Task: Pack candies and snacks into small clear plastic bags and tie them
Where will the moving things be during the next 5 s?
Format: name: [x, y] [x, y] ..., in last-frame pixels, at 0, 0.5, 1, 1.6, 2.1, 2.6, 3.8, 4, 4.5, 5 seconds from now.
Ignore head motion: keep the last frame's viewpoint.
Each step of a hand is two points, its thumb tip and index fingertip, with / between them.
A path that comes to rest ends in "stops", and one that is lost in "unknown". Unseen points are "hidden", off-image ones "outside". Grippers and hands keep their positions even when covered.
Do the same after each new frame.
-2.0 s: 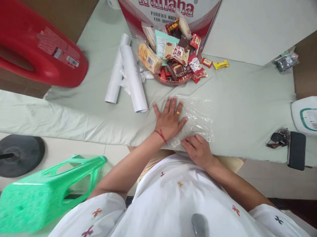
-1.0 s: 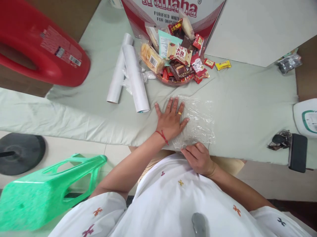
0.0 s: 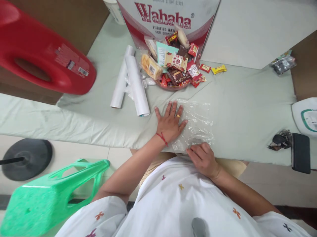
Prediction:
clear plastic wrap sheet: [194, 125] [194, 125] [194, 125] [194, 125] [194, 125] [194, 125] [188, 130] [188, 131] [201, 128] [219, 126]
cream and red snack packet: [176, 62] [176, 62] [180, 45] [179, 79] [226, 59] [196, 122] [190, 125] stops
dark brown snack packet: [177, 76] [177, 76] [177, 76] [192, 70] [210, 64] [188, 122] stops
right hand: [189, 152]/[184, 152] [199, 91]/[197, 87] [177, 55]/[179, 44] [177, 81]/[177, 71] [207, 62]/[206, 63] [192, 123]/[197, 123] [174, 151]/[174, 151] [180, 153]/[178, 156] [205, 147]/[203, 151] [220, 138]/[217, 138]

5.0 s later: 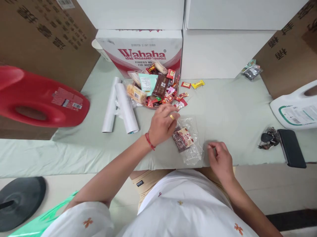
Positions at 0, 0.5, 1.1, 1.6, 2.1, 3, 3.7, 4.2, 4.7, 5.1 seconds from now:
clear plastic wrap sheet: [188, 141] [188, 149] [180, 148] [172, 146] [166, 141] [168, 144] [167, 149] [161, 150] [155, 147] [155, 146]
cream and red snack packet: [185, 138] [188, 146] [186, 146] [181, 141] [177, 140] [186, 148] [184, 146] [184, 145] [183, 144] [184, 148]
dark brown snack packet: [179, 141] hidden hidden [174, 141] [168, 139] hidden hidden hidden hidden hidden
left hand: [177, 119]/[182, 118] [187, 141]/[186, 144] [186, 140]/[185, 140] [175, 131]/[185, 114] [155, 135]/[158, 140] [187, 152]/[188, 148] [185, 152]/[187, 149] [185, 152]/[185, 149] [184, 151]/[183, 150] [186, 165]/[185, 145]
right hand: [210, 147]/[207, 146] [197, 134]/[195, 137] [182, 143]/[187, 141] [184, 149]/[179, 144] [184, 148]/[177, 145] [204, 153]/[194, 147] [195, 158]/[187, 157] [193, 157]/[185, 158] [188, 150]/[183, 151] [183, 145]/[184, 146]

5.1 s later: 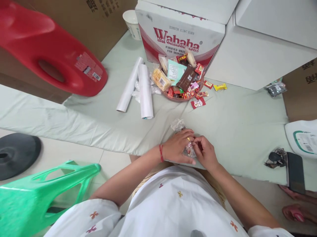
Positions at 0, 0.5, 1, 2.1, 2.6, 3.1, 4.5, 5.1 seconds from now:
clear plastic wrap sheet: [185, 138] [181, 136] [183, 135] [180, 140] [183, 142] [185, 144] [293, 74] hidden
cream and red snack packet: [189, 147] [187, 141] [186, 138] [185, 140] [186, 142] hidden hidden hidden
dark brown snack packet: hidden hidden hidden hidden hidden [185, 144] [293, 74] hidden
clear plastic wrap sheet: hidden hidden hidden hidden hidden hidden [152, 83] [188, 118]
left hand: [196, 163]/[197, 144] [193, 149]/[196, 144] [192, 152]/[192, 143] [187, 145]/[182, 137] [190, 152]/[191, 136] [186, 138]/[187, 145] [155, 90]/[157, 97] [187, 119]/[184, 114]
right hand: [195, 144]/[194, 145] [195, 144]/[194, 145] [190, 146]/[193, 149] [192, 146]/[184, 143] [192, 147]/[185, 140] [190, 150]/[188, 139] [199, 150]/[195, 147] [202, 140]/[200, 138]

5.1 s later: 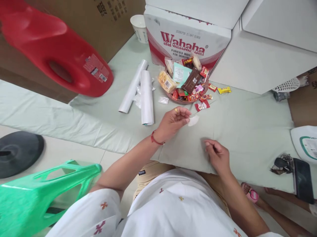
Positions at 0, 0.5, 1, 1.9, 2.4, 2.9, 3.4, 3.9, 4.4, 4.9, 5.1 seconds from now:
clear plastic wrap sheet: [193, 120] [195, 121] [197, 124] [197, 123] [195, 123] [197, 119] [200, 124] [197, 122] [211, 120] [202, 119] [210, 118]
left hand: [193, 122]/[190, 116] [191, 113]/[189, 114] [197, 127]/[192, 127] [197, 123]/[192, 125] [194, 117]/[188, 119] [194, 117]/[190, 117] [192, 126]/[190, 124] [195, 125]/[194, 116] [192, 123]/[190, 127] [194, 124]/[194, 124] [193, 124]/[193, 124]
right hand: [207, 143]/[204, 141] [201, 122]/[200, 121] [200, 123]/[200, 121] [202, 121]/[202, 119] [204, 120]/[203, 120] [206, 119]/[205, 122] [214, 119]/[213, 122] [213, 120]/[213, 124] [220, 117]/[222, 122] [213, 118]/[214, 124] [226, 119]/[227, 124]

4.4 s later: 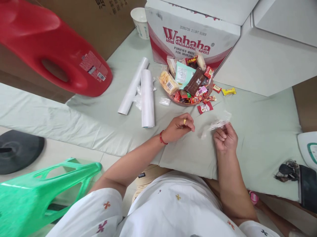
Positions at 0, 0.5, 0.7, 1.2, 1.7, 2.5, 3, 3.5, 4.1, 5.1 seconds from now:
clear plastic wrap sheet: [215, 124] [206, 124] [215, 123] [213, 128] [209, 129] [198, 127] [204, 141] [203, 140] [200, 142] [209, 137]
left hand: [196, 128]/[193, 132] [197, 129]/[197, 128] [195, 128]/[196, 128] [198, 124]/[193, 130] [195, 123]/[185, 127] [202, 130]/[192, 131] [197, 128]/[191, 127] [199, 131]/[193, 131] [202, 131]/[198, 127] [190, 117]/[185, 119]
right hand: [225, 123]/[226, 127] [218, 125]/[218, 130] [232, 126]/[232, 131] [239, 135]/[242, 140] [235, 137]/[236, 140] [201, 133]/[200, 133] [214, 130]/[215, 133] [206, 131]/[207, 126] [206, 127]/[206, 131] [229, 138]/[226, 139]

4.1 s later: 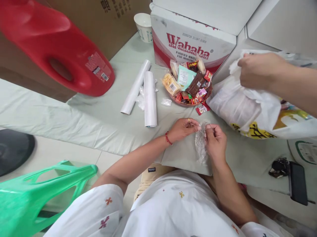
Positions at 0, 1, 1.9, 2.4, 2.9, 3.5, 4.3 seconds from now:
clear plastic wrap sheet: [201, 140] [209, 135] [203, 139] [199, 144] [199, 136] [200, 136] [196, 141]
left hand: [203, 129]/[199, 126] [193, 116]/[187, 119] [198, 135]/[197, 144] [194, 139]/[184, 146] [189, 130]/[185, 134] [188, 127]/[183, 131] [184, 121]/[179, 131]
right hand: [207, 125]/[206, 130] [228, 135]/[225, 137] [215, 134]/[212, 138] [214, 132]/[212, 136] stops

